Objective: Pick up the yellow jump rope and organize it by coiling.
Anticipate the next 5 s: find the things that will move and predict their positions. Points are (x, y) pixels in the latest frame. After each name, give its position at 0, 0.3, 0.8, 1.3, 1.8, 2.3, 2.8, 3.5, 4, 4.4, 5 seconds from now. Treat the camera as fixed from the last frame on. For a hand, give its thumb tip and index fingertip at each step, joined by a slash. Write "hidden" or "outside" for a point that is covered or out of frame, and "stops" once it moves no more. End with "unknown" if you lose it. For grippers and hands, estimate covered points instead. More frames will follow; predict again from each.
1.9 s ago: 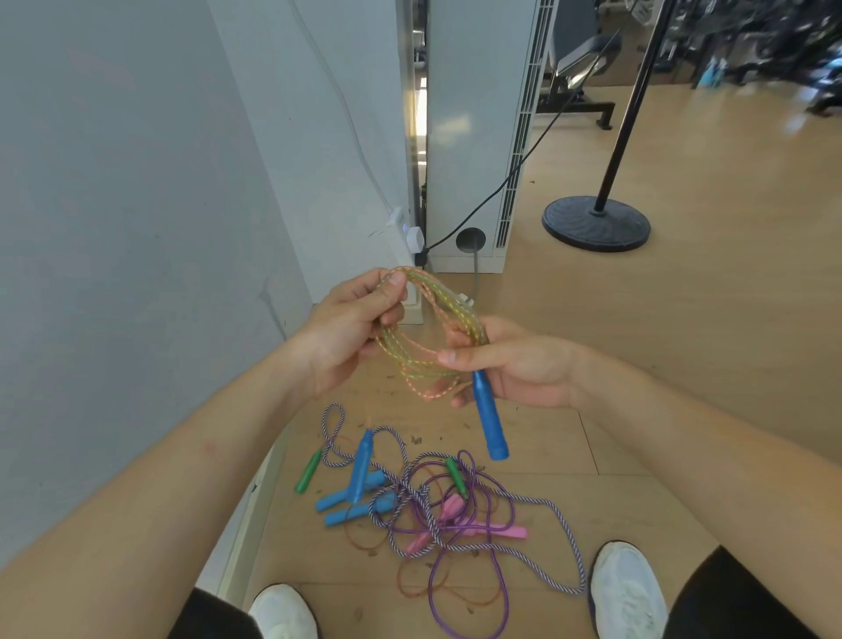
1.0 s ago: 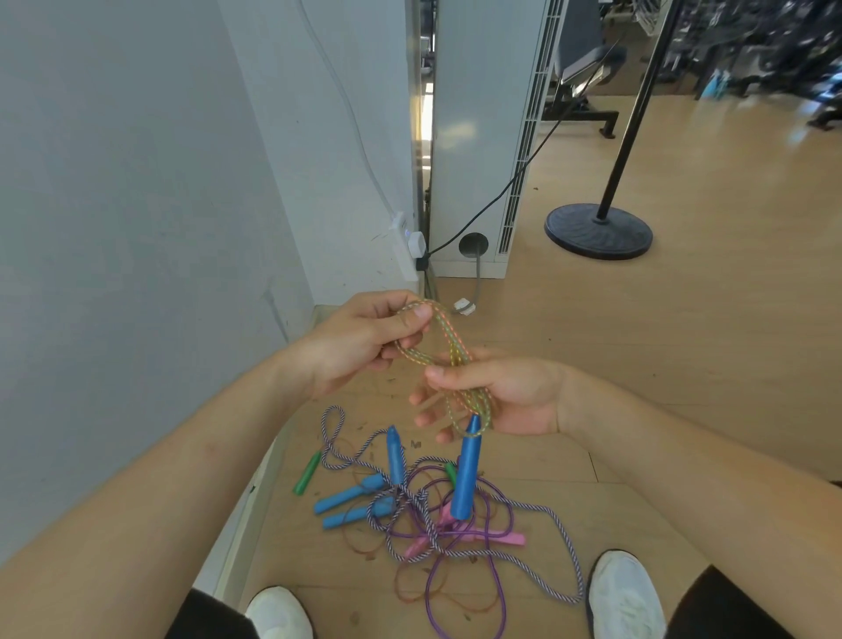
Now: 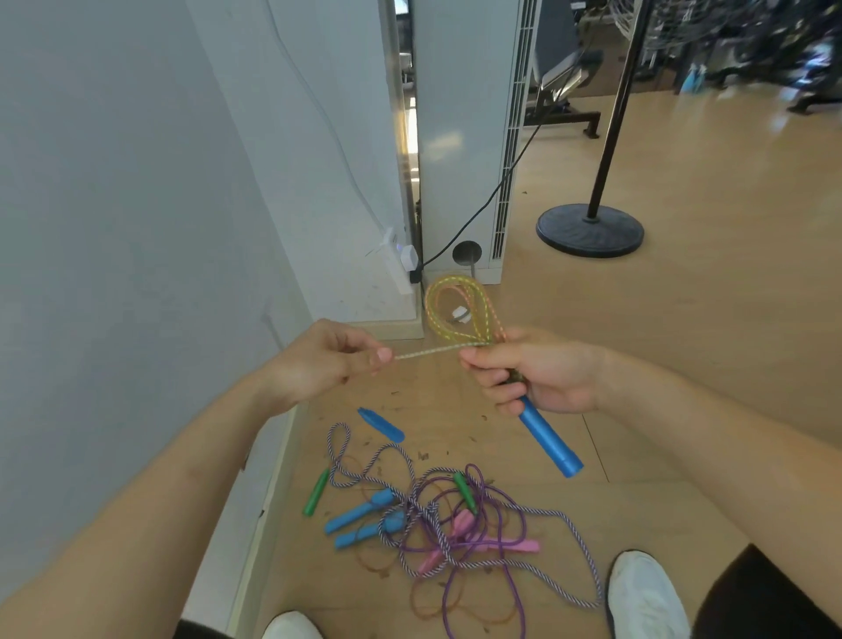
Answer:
yellow jump rope with blue handles: (476, 336) (469, 393) (460, 466) (471, 313) (480, 305) (467, 439) (467, 340) (471, 322) (456, 354) (456, 357) (449, 369)
left hand: (397, 350)/(395, 362) (401, 379)/(388, 396) (444, 369)/(422, 386) (429, 349)/(432, 361) (438, 365)/(448, 370) (443, 390)/(411, 396) (439, 365)/(458, 354) (456, 371)/(455, 399) (413, 345)/(428, 345) (422, 368)/(442, 360) (426, 364)/(443, 372)
right hand: (458, 357)/(478, 367) (466, 426)/(482, 445) (456, 495)/(487, 504) (471, 318)/(456, 344) (486, 291)/(478, 333) (468, 430)/(498, 470) (471, 324)/(466, 364) (478, 308)/(467, 350) (463, 360)/(459, 375) (462, 357)/(461, 376) (445, 363)/(447, 369)

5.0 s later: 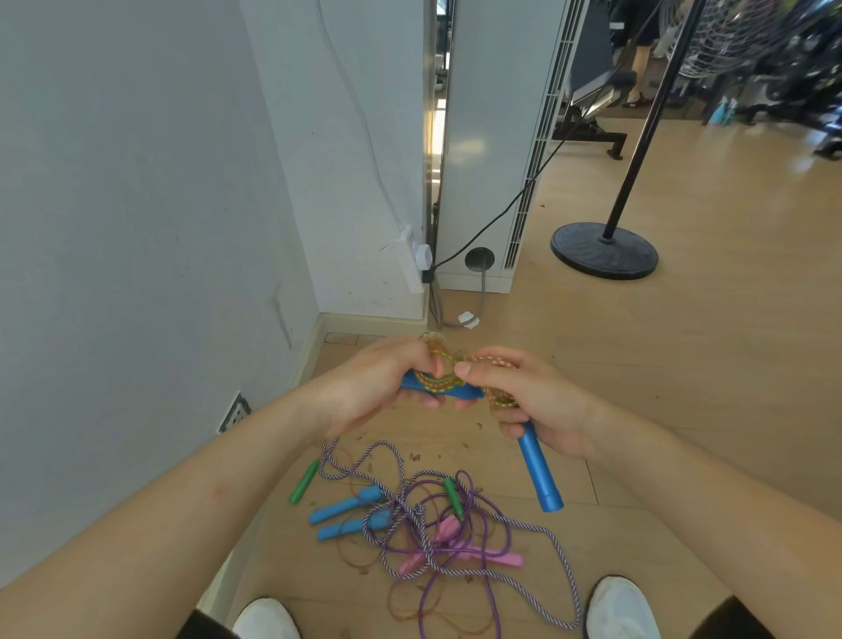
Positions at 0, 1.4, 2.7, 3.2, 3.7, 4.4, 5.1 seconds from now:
yellow jump rope with blue handles: (458, 373) (447, 355) (470, 341) (482, 332) (468, 321) (460, 343) (438, 332)
left hand: (435, 366)/(452, 376) (420, 338)/(425, 324) (441, 339)/(440, 342) (457, 406)/(461, 363) (446, 318)/(434, 327) (439, 332)/(456, 343) (395, 291)/(409, 310)
right hand: (455, 367)/(456, 373) (448, 349)/(455, 362) (459, 341)/(460, 326) (490, 311)/(483, 313) (465, 325)/(467, 316) (431, 371)/(438, 336) (457, 387)/(436, 334)

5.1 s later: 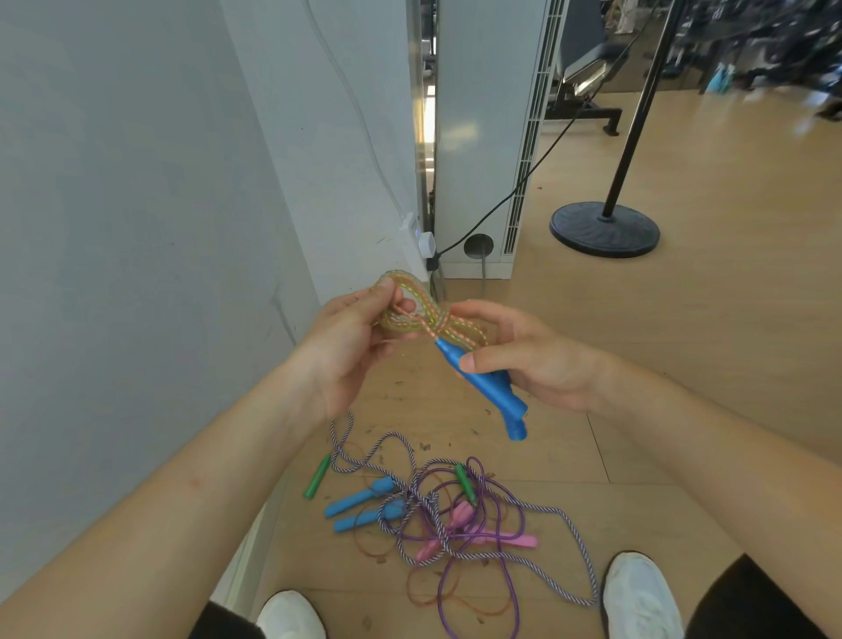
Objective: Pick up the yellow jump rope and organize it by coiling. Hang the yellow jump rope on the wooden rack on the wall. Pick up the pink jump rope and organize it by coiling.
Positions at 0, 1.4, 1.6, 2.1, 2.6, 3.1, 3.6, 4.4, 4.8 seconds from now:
yellow jump rope with blue handles: (438, 320) (348, 302) (278, 245) hidden hidden hidden hidden hidden hidden
left hand: (393, 282)/(407, 300) (313, 252)/(324, 267) (232, 158)/(247, 180) unknown
right hand: (461, 373)/(436, 322) (358, 284)/(333, 299) (293, 216)/(275, 243) unknown

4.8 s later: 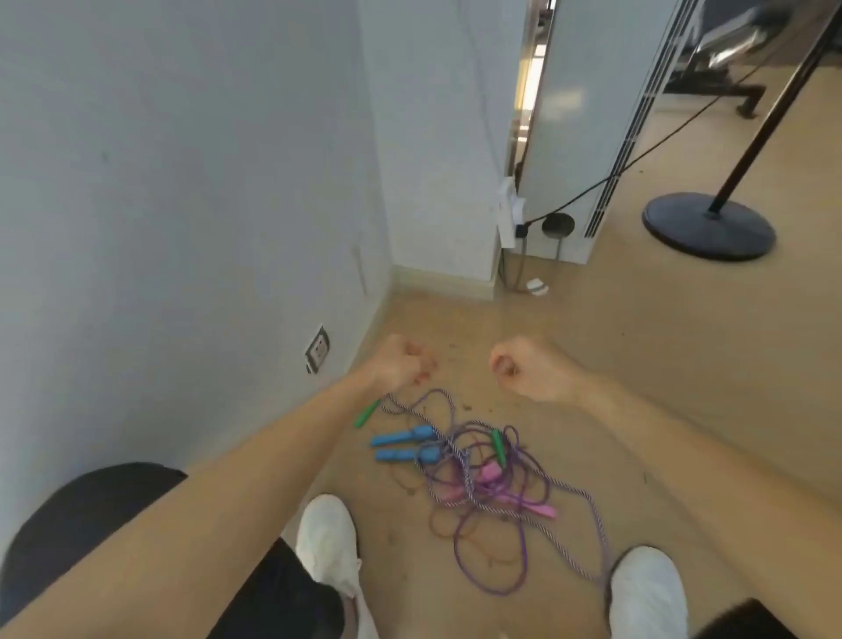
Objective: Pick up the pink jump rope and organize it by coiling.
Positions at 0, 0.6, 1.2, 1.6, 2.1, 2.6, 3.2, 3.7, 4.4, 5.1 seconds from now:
thin pink jump rope with green handles: (445, 494) (456, 492) (454, 464) (467, 374) (431, 292) (442, 333) (496, 315) (527, 307) (496, 368) (534, 287)
left hand: (430, 368)/(431, 375) (468, 516)/(460, 484) (452, 439)/(451, 448) (479, 339)/(481, 346) (398, 253)/(406, 262) (446, 244)/(460, 237) (424, 232)/(426, 229) (512, 351)/(518, 357) (499, 306)/(507, 305) (525, 326)/(528, 327)
right hand: (505, 376)/(492, 380) (511, 522)/(505, 494) (512, 480)/(510, 465) (477, 399)/(475, 391) (560, 341)/(559, 345) (519, 316)/(514, 302) (496, 327)/(501, 343) (565, 226)/(560, 235) (530, 345)/(517, 349) (573, 237)/(545, 242)

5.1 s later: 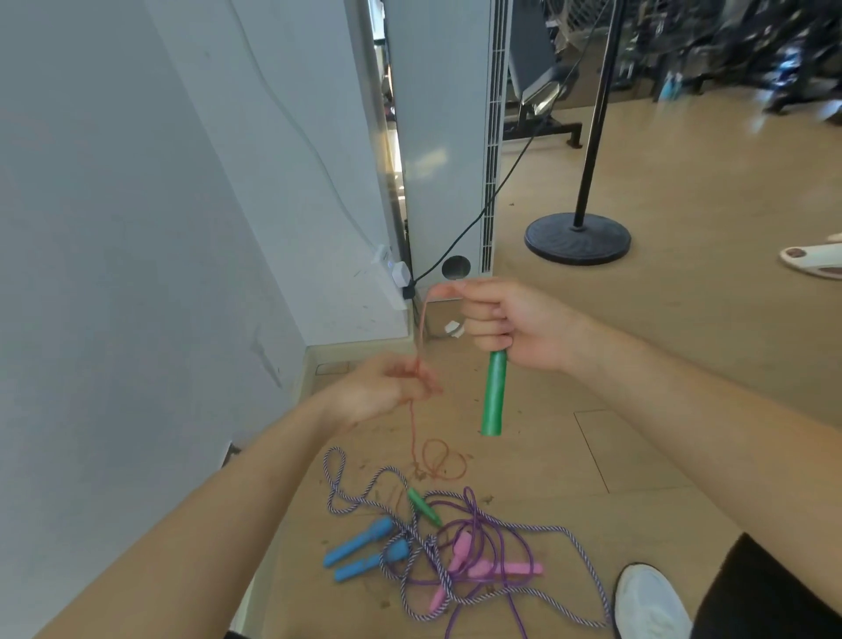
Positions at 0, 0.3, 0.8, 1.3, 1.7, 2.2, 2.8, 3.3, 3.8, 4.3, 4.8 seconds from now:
thin pink jump rope with green handles: (424, 356) (423, 334) (414, 336) (409, 406) (409, 411) (402, 321) (422, 343) (412, 386) (416, 395) (388, 305) (405, 330)
left hand: (438, 388)/(441, 388) (384, 402)/(387, 406) (363, 362)/(365, 369) (422, 373)/(419, 375) (419, 380)/(403, 359) (360, 377)/(353, 382) (337, 353)/(343, 365) (414, 379)/(414, 406) (395, 389)/(376, 409) (349, 383)/(352, 397) (360, 364)/(362, 365)
right hand: (452, 291)/(429, 301) (502, 246)/(484, 238) (478, 285)/(468, 286) (422, 348)/(418, 362) (406, 357)/(419, 386) (501, 254)/(498, 266) (494, 285)/(499, 292) (424, 341)/(422, 358) (409, 375)/(412, 381) (485, 283)/(481, 285) (464, 302)/(465, 310)

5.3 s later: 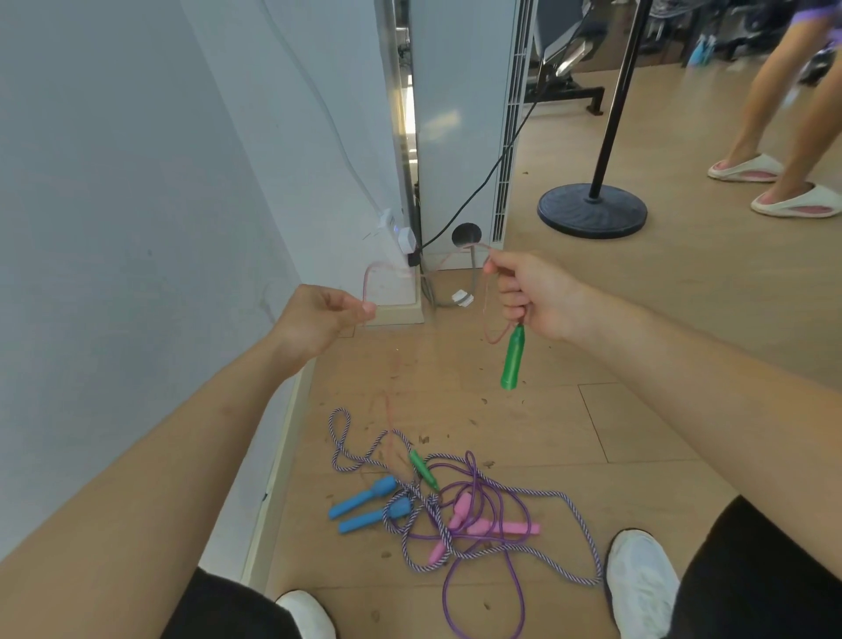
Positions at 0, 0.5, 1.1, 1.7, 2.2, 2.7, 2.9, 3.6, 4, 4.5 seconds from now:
thin pink jump rope with green handles: (421, 274) (421, 272) (450, 295) (438, 300) (434, 320) (430, 360) (433, 357) (460, 300) (451, 286) (438, 318)
left hand: (375, 304)/(370, 316) (344, 306)/(339, 317) (369, 336)/(361, 343) (365, 328)/(354, 344) (359, 330)/(351, 355) (430, 314)/(415, 345) (432, 322)/(420, 332) (391, 375)/(394, 378) (349, 308)/(350, 314) (351, 322)/(343, 332)
right hand: (488, 255)/(488, 271) (510, 248)/(519, 252) (498, 241)/(486, 243) (492, 266)/(484, 275) (512, 243)/(504, 248) (436, 303)/(425, 323) (425, 312)/(429, 331) (544, 213)/(540, 216) (546, 240)/(557, 239) (513, 241)/(515, 250)

